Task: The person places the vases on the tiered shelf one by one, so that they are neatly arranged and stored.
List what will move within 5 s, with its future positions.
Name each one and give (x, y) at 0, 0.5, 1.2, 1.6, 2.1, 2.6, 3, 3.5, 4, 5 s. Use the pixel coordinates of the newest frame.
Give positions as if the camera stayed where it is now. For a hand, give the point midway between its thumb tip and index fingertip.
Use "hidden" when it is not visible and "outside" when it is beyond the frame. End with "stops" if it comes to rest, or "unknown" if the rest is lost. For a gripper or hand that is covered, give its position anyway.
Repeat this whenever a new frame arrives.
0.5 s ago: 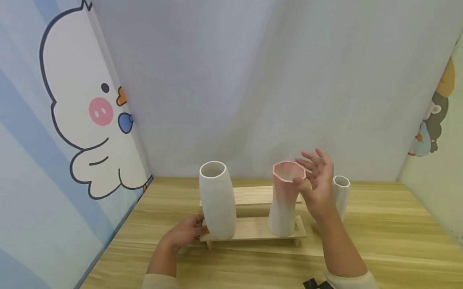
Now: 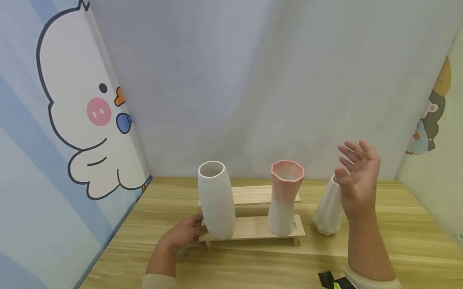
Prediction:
small white faceted vase: (331, 206) (331, 206) (331, 206) (331, 206) (331, 207) (332, 207) (331, 207) (334, 205) (334, 184) (284, 129)
right hand: (339, 153) (360, 153) (333, 162) (322, 167) (317, 179) (318, 179) (318, 179) (324, 175) (324, 154) (286, 100)

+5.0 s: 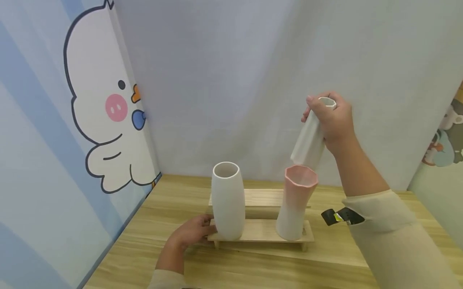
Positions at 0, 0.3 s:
small white faceted vase: (312, 135) (304, 142)
right hand: (303, 106) (296, 112)

